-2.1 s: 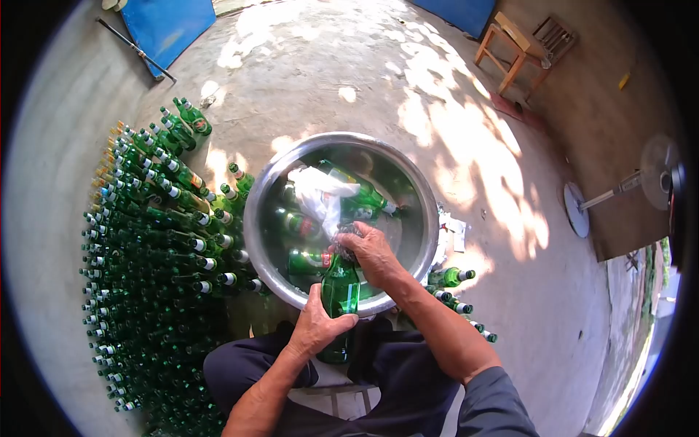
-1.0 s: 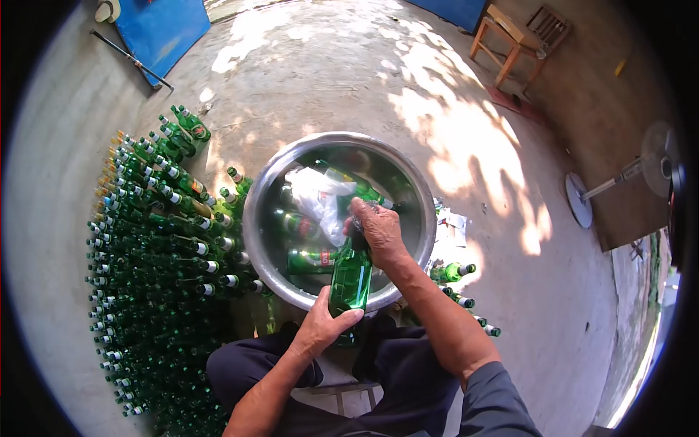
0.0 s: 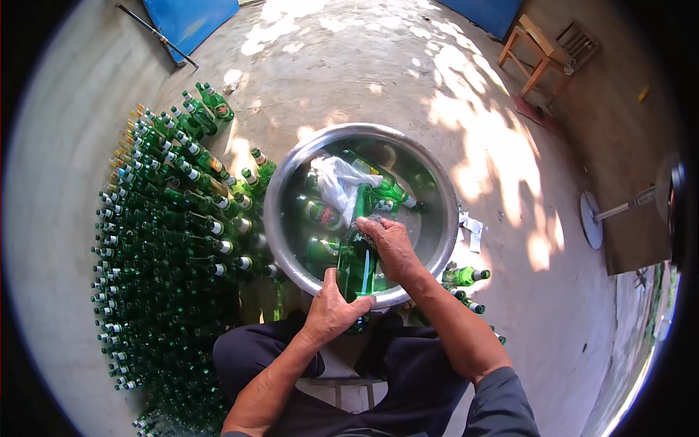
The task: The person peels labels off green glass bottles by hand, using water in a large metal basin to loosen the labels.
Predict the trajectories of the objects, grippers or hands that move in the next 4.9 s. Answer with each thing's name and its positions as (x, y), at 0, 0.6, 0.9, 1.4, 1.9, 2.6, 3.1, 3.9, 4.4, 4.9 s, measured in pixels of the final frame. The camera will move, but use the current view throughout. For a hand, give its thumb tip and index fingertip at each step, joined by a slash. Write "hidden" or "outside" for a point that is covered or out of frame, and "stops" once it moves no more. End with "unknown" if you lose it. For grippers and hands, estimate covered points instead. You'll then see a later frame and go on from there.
unlabeled green glass bottle: (356, 262) (350, 260) (353, 263) (339, 258) (338, 258) (344, 251) (341, 254) (359, 252) (345, 253) (345, 248)
steel wool scrubber: (374, 225) (418, 209) (401, 231) (357, 246) (360, 240) (367, 232) (346, 254) (380, 221) (357, 228) (368, 220)
left hand: (372, 300)/(347, 271) (351, 285)/(354, 260) (356, 286)/(358, 263) (348, 280)/(346, 253) (347, 282)/(345, 251) (354, 282)/(337, 249) (356, 288)/(340, 252) (355, 281)/(343, 245) (330, 260)/(339, 244) (342, 274)/(336, 247)
right hand: (360, 220)/(354, 224) (403, 205)/(418, 208) (389, 232)/(403, 228) (347, 260)/(340, 239) (353, 246)/(349, 227) (364, 229)/(360, 224) (341, 267)/(335, 254) (362, 217)/(360, 217) (341, 229)/(346, 204) (336, 255)/(343, 229)

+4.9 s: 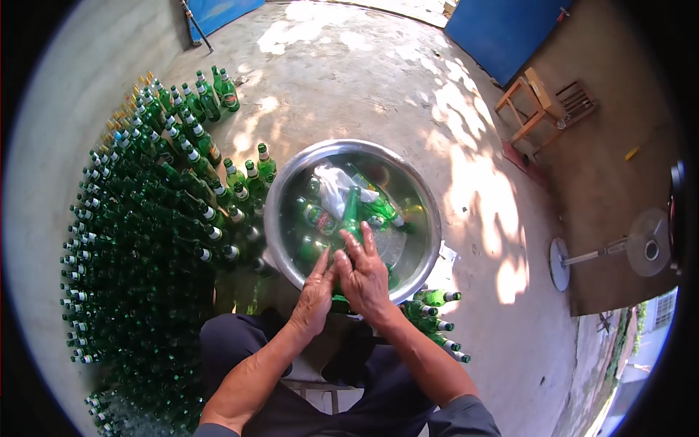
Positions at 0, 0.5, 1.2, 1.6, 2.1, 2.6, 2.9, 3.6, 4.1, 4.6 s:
unlabeled green glass bottle: (346, 249) (358, 265) (361, 266) (367, 263) (362, 256) (360, 262) (335, 245) (355, 248) (363, 264) (369, 268)
steel wool scrubber: (368, 228) (377, 223) (387, 229) hidden hidden hidden hidden (380, 231) (397, 225) (397, 225)
left hand: (341, 272)/(336, 248) (350, 272)/(352, 257) (357, 281)/(345, 252) (352, 278)/(365, 273) (350, 272)/(361, 268) (345, 263)/(364, 271) (323, 254)/(336, 252) (356, 278)/(337, 258) (366, 300)/(340, 258) (369, 305)/(355, 267)
right hand: (339, 254)/(347, 231) (364, 224)/(371, 203) (367, 224)/(372, 224) (384, 212)/(373, 219) (374, 213)/(367, 213) (365, 218)/(362, 227) (336, 237)/(342, 231) (395, 218)/(368, 227) (389, 221)/(385, 222) (395, 220)/(387, 214)

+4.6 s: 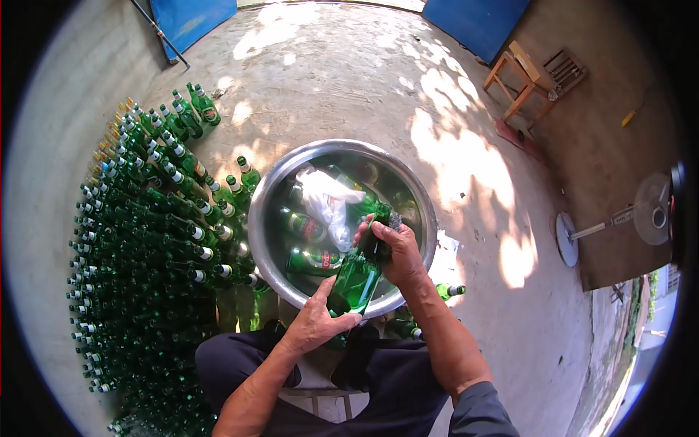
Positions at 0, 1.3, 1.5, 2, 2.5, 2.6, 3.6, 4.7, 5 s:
unlabeled green glass bottle: (356, 277) (309, 262) (290, 261) (272, 262) (279, 266) (280, 266) (330, 278) (336, 271) (330, 271)
steel wool scrubber: (381, 228) (360, 237) (357, 238) hidden hidden hidden hidden hidden hidden
white cloth: (327, 201) (327, 201) (327, 201) (327, 201) (318, 195) (315, 197) (319, 232) (341, 214) (334, 239)
left hand: (359, 317)/(343, 277) (326, 294)/(308, 265) (308, 294)/(294, 268) (284, 291)/(285, 277) (290, 290)/(292, 277) (290, 289)/(293, 277) (345, 295)/(332, 280) (350, 300)/(324, 271) (345, 297)/(316, 272)
right hand: (377, 224)/(370, 217) (331, 240)/(323, 244) (345, 238)/(349, 242) (337, 236)/(347, 204) (333, 209)/(335, 209) (335, 204)/(336, 202) (320, 210)/(334, 202) (343, 209)/(340, 214) (341, 236)/(336, 238)

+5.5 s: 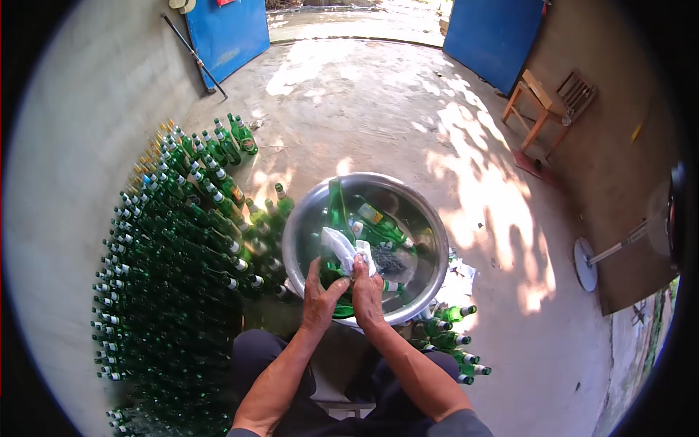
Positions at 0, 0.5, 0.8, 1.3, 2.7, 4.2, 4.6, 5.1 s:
unlabeled green glass bottle: (339, 253) (342, 223) (350, 220) (335, 232) (228, 291) (242, 366) (244, 374) (247, 387)
white cloth: (349, 251) (361, 239) (366, 240) (356, 238) (365, 244) (334, 263) (327, 266) (321, 270)
left hand: (345, 279)/(335, 261) (349, 248)/(334, 229) (359, 245)/(343, 224) (344, 210)/(342, 203) (239, 309)/(222, 272) (254, 368)/(242, 360) (253, 375)/(238, 370) (254, 394)/(240, 387)
right hand: (358, 258)/(349, 259) (367, 249)/(349, 243) (370, 242)/(349, 241) (358, 247)/(339, 251) (377, 236)/(354, 240) (331, 261)/(326, 265) (322, 264)/(321, 269) (314, 269)/(317, 273)

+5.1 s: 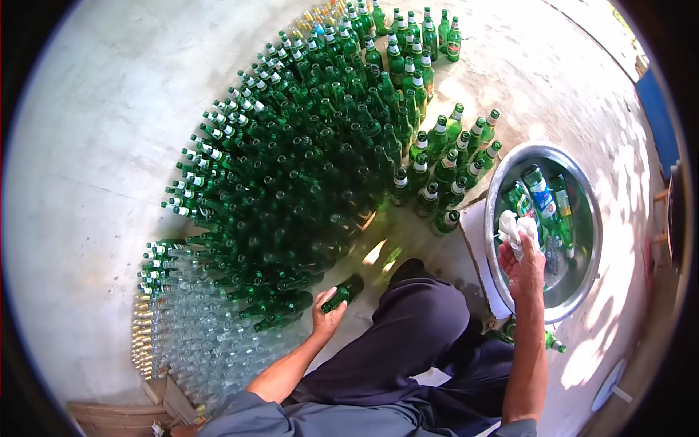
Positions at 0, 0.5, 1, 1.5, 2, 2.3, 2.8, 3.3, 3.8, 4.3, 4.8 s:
unlabeled green glass bottle: (343, 293) (325, 315) (312, 329) (300, 329) stops
white cloth: (517, 232) (507, 235) (502, 237) (501, 238) (499, 239) (501, 240) (500, 241) (500, 242) (499, 241) (512, 238) (549, 243)
left hand: (346, 304)/(335, 290) (325, 324)/(314, 313) (309, 337)/(301, 329) (298, 337)/(287, 327) (289, 337)/(279, 334) (289, 341)/(278, 337) (285, 338)/(278, 334) (285, 338)/(279, 334) (287, 340)/(274, 337) (283, 350)/(267, 348) (315, 275)/(311, 265)
right hand: (524, 231)/(516, 233) (512, 234)/(508, 236) (508, 236)/(505, 238) (506, 236)/(503, 237) (505, 236)/(502, 238) (505, 236)/(502, 237) (505, 238)/(501, 237) (503, 238)/(500, 238) (503, 237)/(499, 237) (505, 237)/(500, 238) (530, 234)/(520, 237)

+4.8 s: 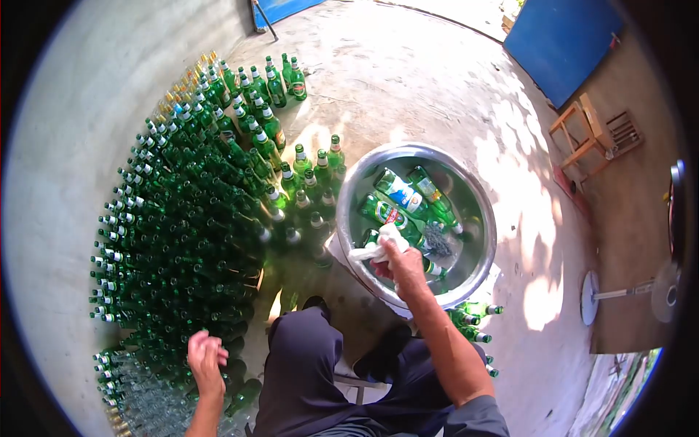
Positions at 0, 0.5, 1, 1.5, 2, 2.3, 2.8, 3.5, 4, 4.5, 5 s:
white cloth: (382, 245) (477, 225) (480, 214) (494, 220) (495, 223) (488, 223) (461, 218) (411, 244) (421, 227) (421, 227) hidden
green bottle with red and green label: (417, 262) (417, 262) (415, 256) (427, 267) (437, 260) (437, 249) (443, 242) stops
green bottle with red and green label: (390, 216) (390, 216) (390, 216) (390, 216) (390, 216) (390, 216) (390, 216) (390, 216) (390, 216) (383, 238) (395, 231)
green bottle with blue and white label: (403, 193) (403, 193) (403, 193) (403, 193) (403, 193) (403, 193) (403, 193) (403, 193) (387, 198) (392, 210) (388, 209)
green bottle with yellow label: (433, 196) (433, 196) (433, 196) (433, 196) (433, 196) (433, 196) (433, 196) (433, 196) (433, 196) (433, 196) (417, 198)
left hand: (212, 342)/(209, 334) (368, 237)/(362, 222) (386, 261)/(391, 245) (422, 278)/(409, 273) (429, 269)/(426, 278) (430, 261)/(429, 264) (442, 256)/(443, 259) (449, 257)/(453, 262) (447, 249)/(452, 257) (448, 255)/(452, 259) (447, 246)/(451, 258)
right hand: (386, 238)/(380, 244) (487, 218)/(472, 222) (486, 214)/(474, 217) (496, 216)/(481, 218) (508, 222)/(486, 219) (497, 220)/(480, 219) (454, 225)/(448, 229) (410, 238)/(425, 232) (364, 213)/(385, 188) (373, 224)/(388, 206) (399, 199)/(417, 184)

